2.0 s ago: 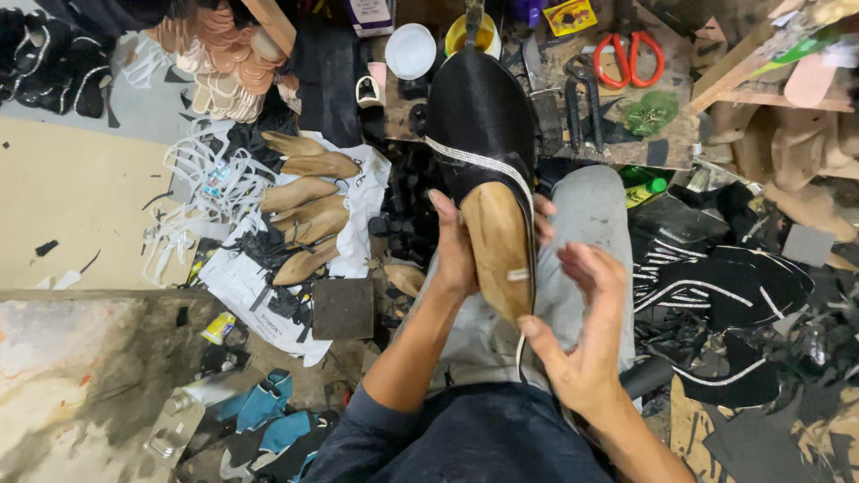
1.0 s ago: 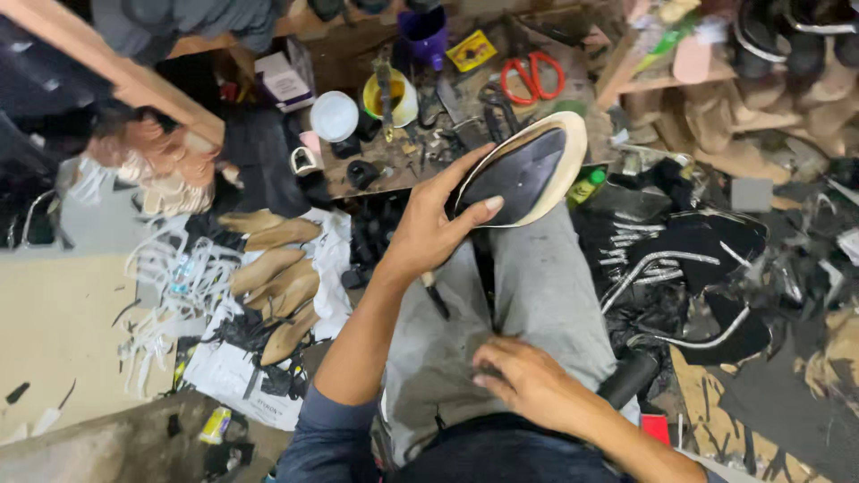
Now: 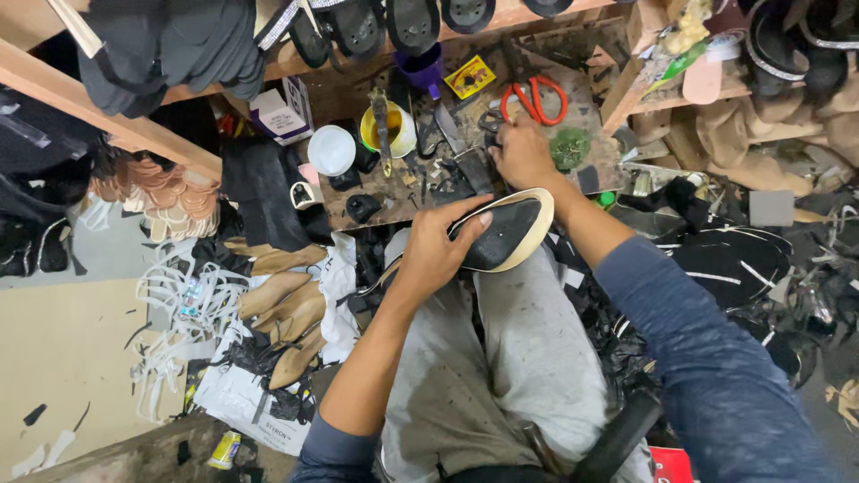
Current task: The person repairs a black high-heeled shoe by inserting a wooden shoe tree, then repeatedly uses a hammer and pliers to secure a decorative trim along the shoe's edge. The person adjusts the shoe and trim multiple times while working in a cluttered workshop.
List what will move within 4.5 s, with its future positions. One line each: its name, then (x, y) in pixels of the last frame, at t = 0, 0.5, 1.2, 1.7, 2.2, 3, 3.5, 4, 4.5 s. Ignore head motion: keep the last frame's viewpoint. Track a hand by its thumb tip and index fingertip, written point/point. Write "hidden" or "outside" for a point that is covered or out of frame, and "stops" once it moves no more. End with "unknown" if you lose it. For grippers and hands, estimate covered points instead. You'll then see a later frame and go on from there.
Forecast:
black rhinestone-trimmed shoe on wooden last: (499, 233) (483, 242) (481, 266) (496, 254) (503, 251) (514, 246) (478, 267) (495, 273) (494, 265)
dark metal pincer pliers: (494, 134) (526, 123) (554, 301) (545, 287) (554, 281) (570, 287) (526, 333) (493, 358) (479, 328)
left hand: (487, 220)/(486, 197) (478, 232)/(475, 208) (507, 268)/(504, 235) (504, 263)/(510, 229) (526, 239)/(521, 216) (522, 269)/(525, 204) (439, 269)/(416, 255) (455, 318)/(454, 290) (453, 310)/(457, 269)
right hand: (487, 147)/(495, 132) (534, 120)/(528, 107) (557, 314)/(547, 297) (535, 294)/(544, 273) (558, 303)/(564, 283) (578, 275)/(566, 280) (515, 340)/(530, 338) (496, 369)/(494, 348) (486, 343)/(496, 319)

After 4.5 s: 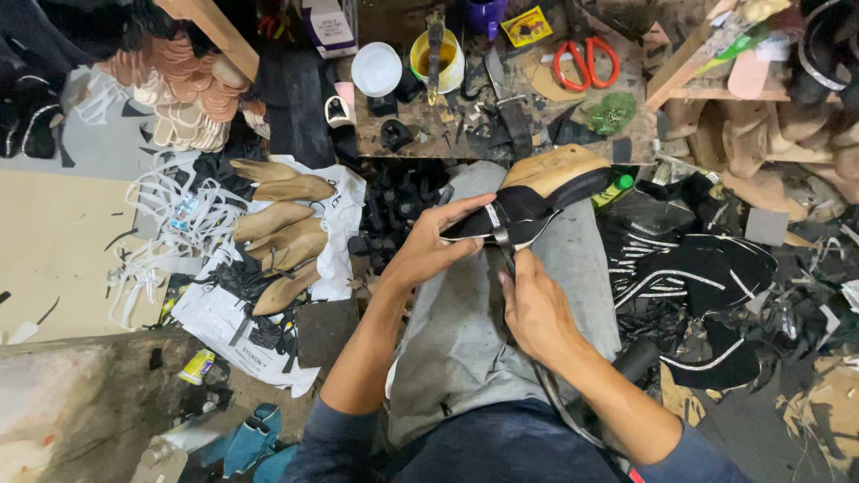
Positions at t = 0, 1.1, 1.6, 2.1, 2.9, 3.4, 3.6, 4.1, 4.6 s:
black rhinestone-trimmed shoe on wooden last: (530, 199) (529, 210) (508, 257) (538, 252) (453, 167) (551, 187) (554, 198) (550, 209) (546, 202)
dark metal pincer pliers: (507, 252) (495, 354) (495, 354) (495, 354) (478, 342) (609, 277) (597, 257) (566, 256) (577, 247)
left hand: (480, 236)/(492, 198) (463, 251)/(485, 213) (474, 230)/(478, 222) (479, 223)/(499, 221) (429, 182)/(473, 167) (545, 221)/(534, 156) (545, 233)/(544, 181) (527, 232)/(538, 193) (533, 232)/(536, 182)
right hand: (504, 276)/(517, 255) (537, 299)/(555, 275) (516, 301)/(522, 273) (559, 273)/(574, 240) (484, 352)/(493, 339) (573, 288)/(588, 288) (608, 294)/(601, 270) (569, 294)/(576, 271) (592, 287)/(586, 260)

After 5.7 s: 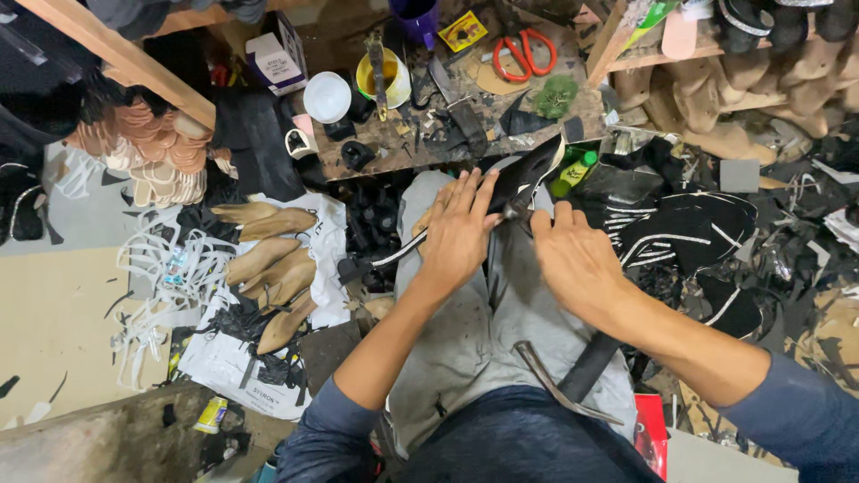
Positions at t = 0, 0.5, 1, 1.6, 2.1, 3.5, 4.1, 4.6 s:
dark metal pincer pliers: (528, 217) (541, 220) (530, 212) (532, 198) (552, 203) (507, 358) stops
black-handled cobbler's hammer: (585, 370) (585, 370) (585, 370) (585, 370) (585, 370) (649, 402) (587, 207) (600, 209)
left hand: (499, 214)/(492, 169) (505, 207)/(494, 166) (499, 203)/(496, 164) (506, 186)/(503, 150) (521, 182)/(521, 152) (472, 244)/(470, 180) (439, 182)/(438, 181) (440, 174)/(438, 181)
right hand: (557, 258)/(552, 232) (570, 245)/(562, 228) (549, 230)/(549, 214) (568, 216)/(558, 195) (552, 221)/(562, 206) (662, 413)/(645, 372) (568, 217)/(578, 212) (555, 209)/(562, 199)

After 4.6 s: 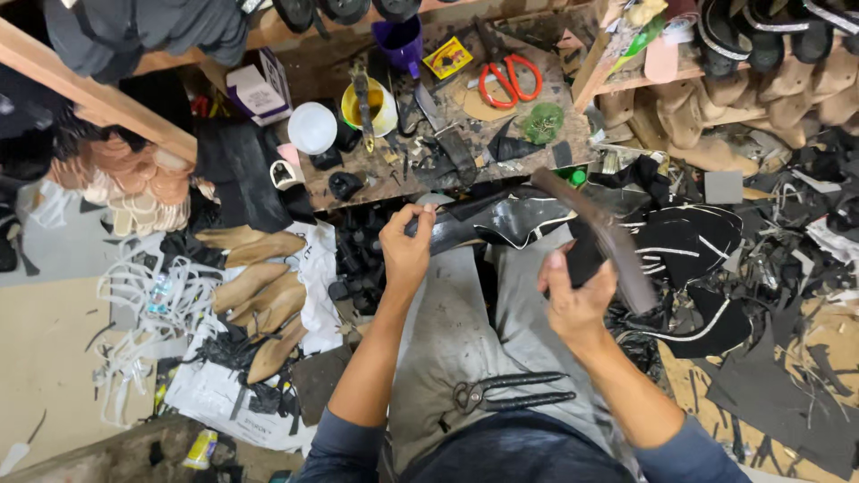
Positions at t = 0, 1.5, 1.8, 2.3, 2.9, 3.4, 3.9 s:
black rhinestone-trimmed shoe on wooden last: (494, 219) (482, 226) (494, 220) (460, 249) (450, 231) (458, 238) (462, 236)
dark metal pincer pliers: (507, 392) (507, 392) (507, 392) (507, 392) (490, 376) (478, 319) (468, 292)
black-handled cobbler's hammer: (593, 248) (581, 406) (569, 413) stops
left hand: (430, 206)/(429, 213) (490, 255)/(523, 201) (511, 267)/(477, 173) (385, 221)/(394, 164) (414, 260)/(397, 245) (441, 291)/(445, 237) (430, 290)/(441, 239)
right hand: (548, 245)/(554, 233) (597, 385)/(600, 371) (541, 338)/(562, 285) (582, 275)/(508, 315) (491, 381)/(495, 365) (477, 328)/(463, 319) (470, 315)/(480, 302)

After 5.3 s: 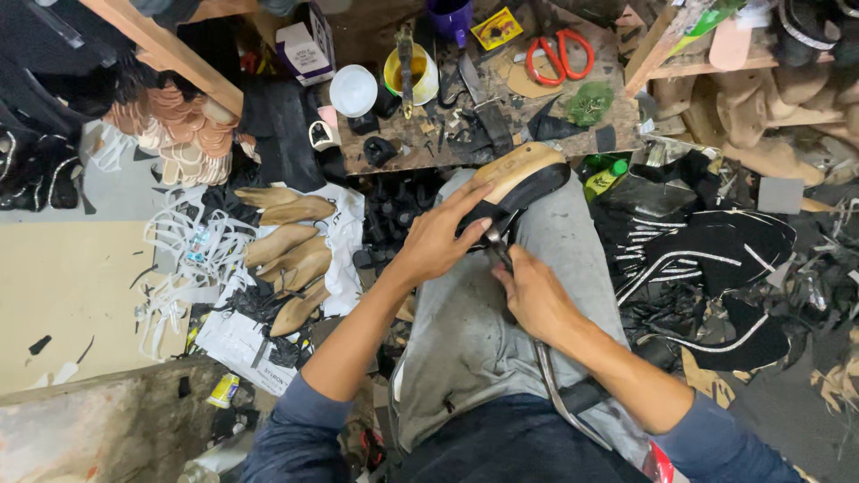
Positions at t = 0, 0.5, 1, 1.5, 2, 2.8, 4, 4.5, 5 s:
black rhinestone-trimmed shoe on wooden last: (502, 192) (511, 193) (518, 216) (522, 205) (528, 209) (521, 211) (566, 304) (473, 218) (475, 224)
dark metal pincer pliers: (501, 252) (502, 387) (460, 382) stops
black-handled cobbler's hammer: (580, 397) (580, 397) (667, 376) (547, 263) (539, 331) (551, 246) (558, 428) stops
left hand: (484, 226)/(490, 185) (495, 227)/(499, 179) (480, 262)/(482, 201) (493, 262)/(491, 207) (491, 261)/(490, 206) (490, 258)/(490, 208) (467, 325)/(514, 246) (405, 190)/(509, 168) (398, 192)/(518, 199)
right hand: (501, 269)/(510, 263) (564, 378)/(565, 349) (672, 389)/(665, 333) (546, 292)/(563, 278) (526, 307)/(542, 290) (554, 272)/(562, 254) (703, 299)/(602, 309) (495, 328)/(523, 266) (490, 327)/(519, 273)

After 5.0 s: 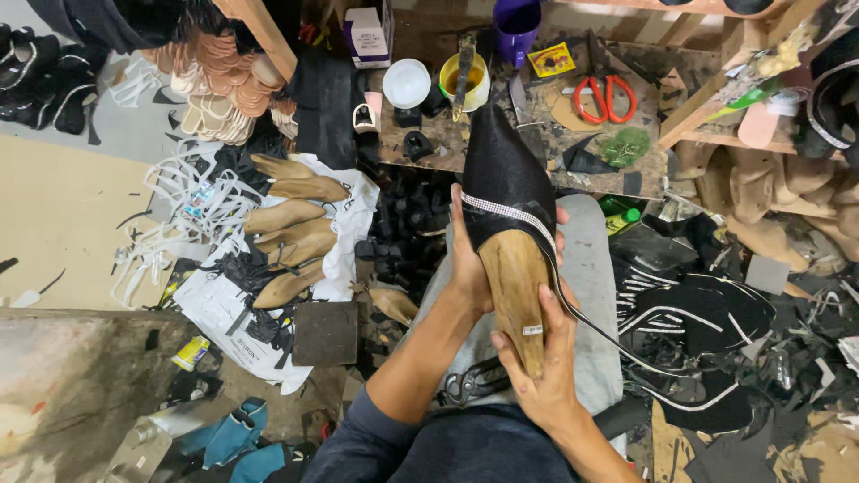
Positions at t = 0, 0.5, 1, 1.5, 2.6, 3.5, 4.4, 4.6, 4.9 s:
black rhinestone-trimmed shoe on wooden last: (510, 235) (528, 243) (535, 259) (505, 161) (536, 158) (559, 173) (574, 225) (565, 203) (555, 173)
dark metal pincer pliers: (476, 382) (476, 382) (476, 382) (476, 382) (493, 368) (672, 89) (784, 249) (701, 183) (610, 141)
left hand: (443, 188)/(558, 219) (510, 202)/(529, 156) (537, 215)/(539, 192) (498, 130)/(493, 94) (543, 124)/(539, 97) (541, 154)/(559, 121) (586, 244)/(608, 201) (580, 215)/(597, 165) (562, 187)/(582, 130)
right hand: (499, 337)/(543, 289) (581, 294)/(521, 297) (560, 294)/(521, 307) (550, 276)/(536, 260) (483, 389)/(488, 371) (579, 163)/(612, 162) (630, 281)/(628, 283) (615, 242)/(637, 252) (567, 213)/(584, 209)

